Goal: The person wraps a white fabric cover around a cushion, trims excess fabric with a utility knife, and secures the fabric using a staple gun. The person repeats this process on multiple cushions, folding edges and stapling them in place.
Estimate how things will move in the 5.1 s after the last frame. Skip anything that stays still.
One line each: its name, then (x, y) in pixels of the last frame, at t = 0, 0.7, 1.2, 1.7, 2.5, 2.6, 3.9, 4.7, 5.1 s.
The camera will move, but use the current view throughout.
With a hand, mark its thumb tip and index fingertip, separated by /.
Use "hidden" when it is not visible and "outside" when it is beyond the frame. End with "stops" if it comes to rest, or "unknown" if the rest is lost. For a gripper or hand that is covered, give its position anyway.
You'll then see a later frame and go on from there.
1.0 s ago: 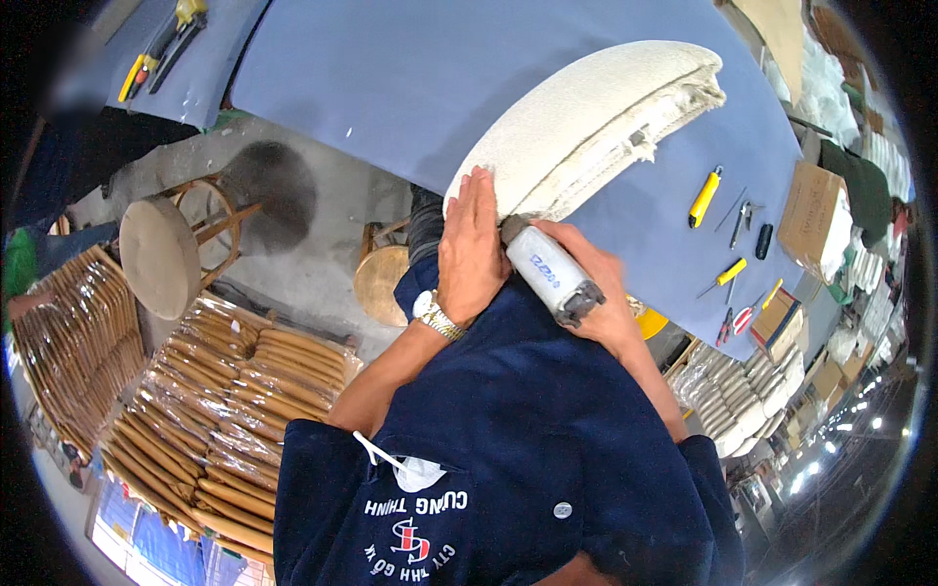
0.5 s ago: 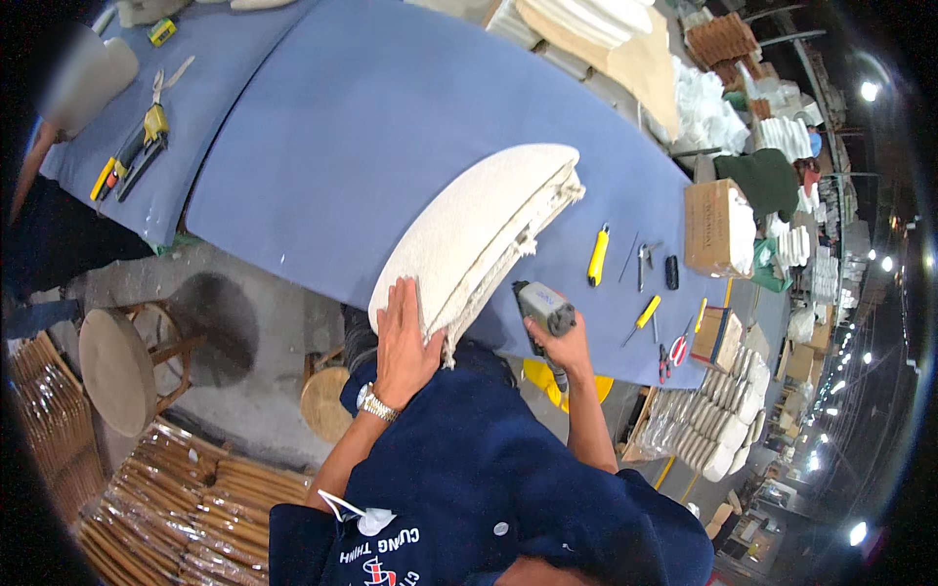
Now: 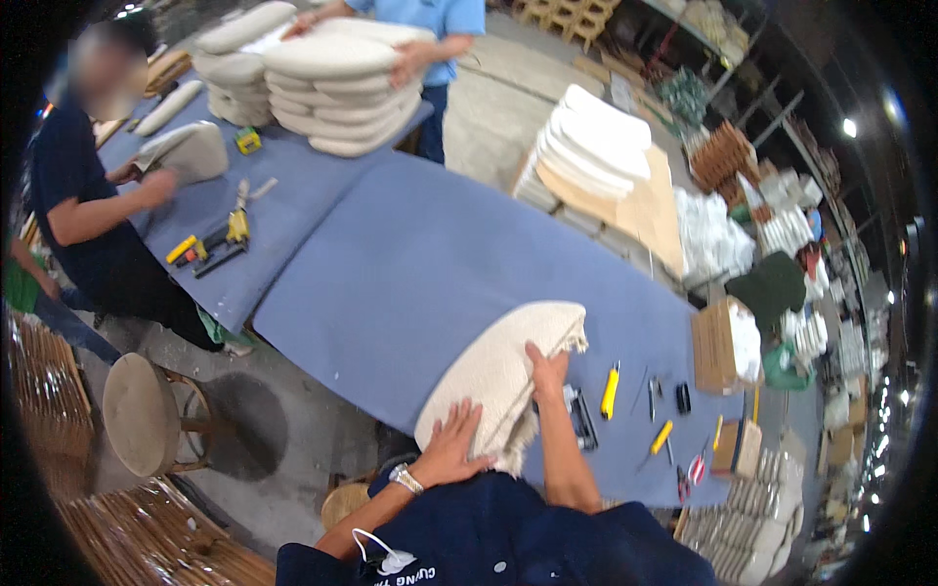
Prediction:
white fabric-covered cushion: (498, 381) (480, 327) (478, 329) (496, 347) (511, 367) (502, 366) (517, 373) stops
yellow utility knife: (610, 391) (610, 391) (610, 391) (610, 389) (555, 352) (555, 352) (571, 353) (558, 378) (537, 403)
left hand: (496, 459)/(478, 405) (397, 337)/(379, 303) (403, 354)/(398, 338) (439, 410)/(437, 382) (529, 366)/(542, 325) (541, 348)/(543, 312) (562, 310)/(554, 315) (559, 309)/(552, 320) (571, 307)/(563, 316)
right hand: (530, 340)/(555, 330) (452, 360)/(442, 320) (461, 383)/(485, 364) (593, 400)/(610, 395) (567, 344)/(554, 344) (564, 344)/(551, 344) (567, 330)/(571, 344) (552, 357)/(559, 370) (536, 381)/(545, 392)

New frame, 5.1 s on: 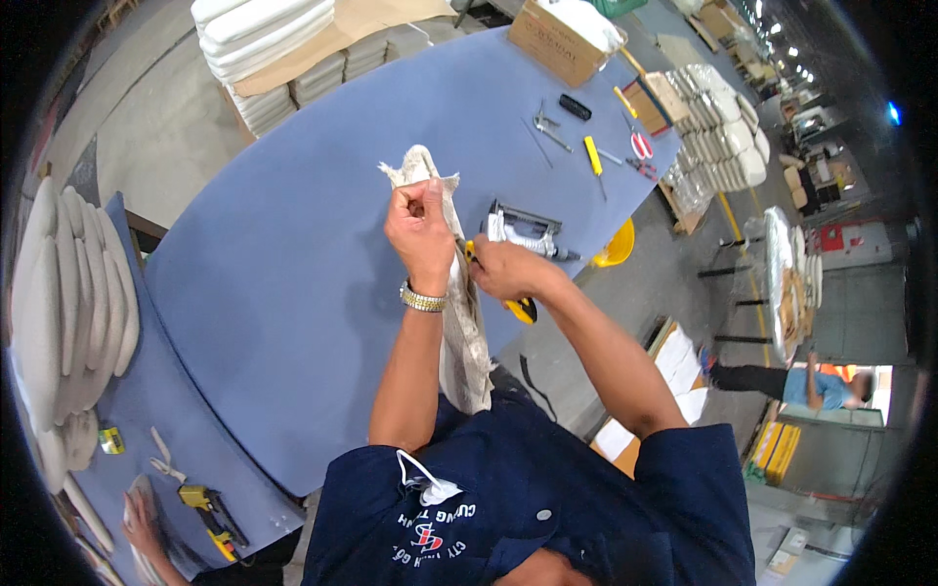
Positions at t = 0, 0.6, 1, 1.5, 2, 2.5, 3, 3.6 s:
white fabric-covered cushion: (456, 287) (435, 294) (441, 291) (444, 277) (456, 273) (448, 275) (447, 282) (455, 291)
yellow utility knife: (495, 281) (494, 294) (509, 292) (541, 366) (549, 389) (552, 397) (559, 398) (564, 430)
left hand: (418, 181)/(421, 194) (444, 216)/(424, 223) (421, 212)/(423, 226) (407, 216)/(416, 233) (411, 257)/(412, 262) (473, 318)/(456, 316) (431, 309)/(437, 321) (428, 302)/(438, 316)
right hand: (471, 265)/(485, 259) (456, 267)/(464, 261) (463, 269)/(474, 265) (485, 354)/(497, 347) (482, 375)/(495, 367) (477, 378)/(489, 370) (485, 386)/(493, 374) (489, 427)/(501, 418)

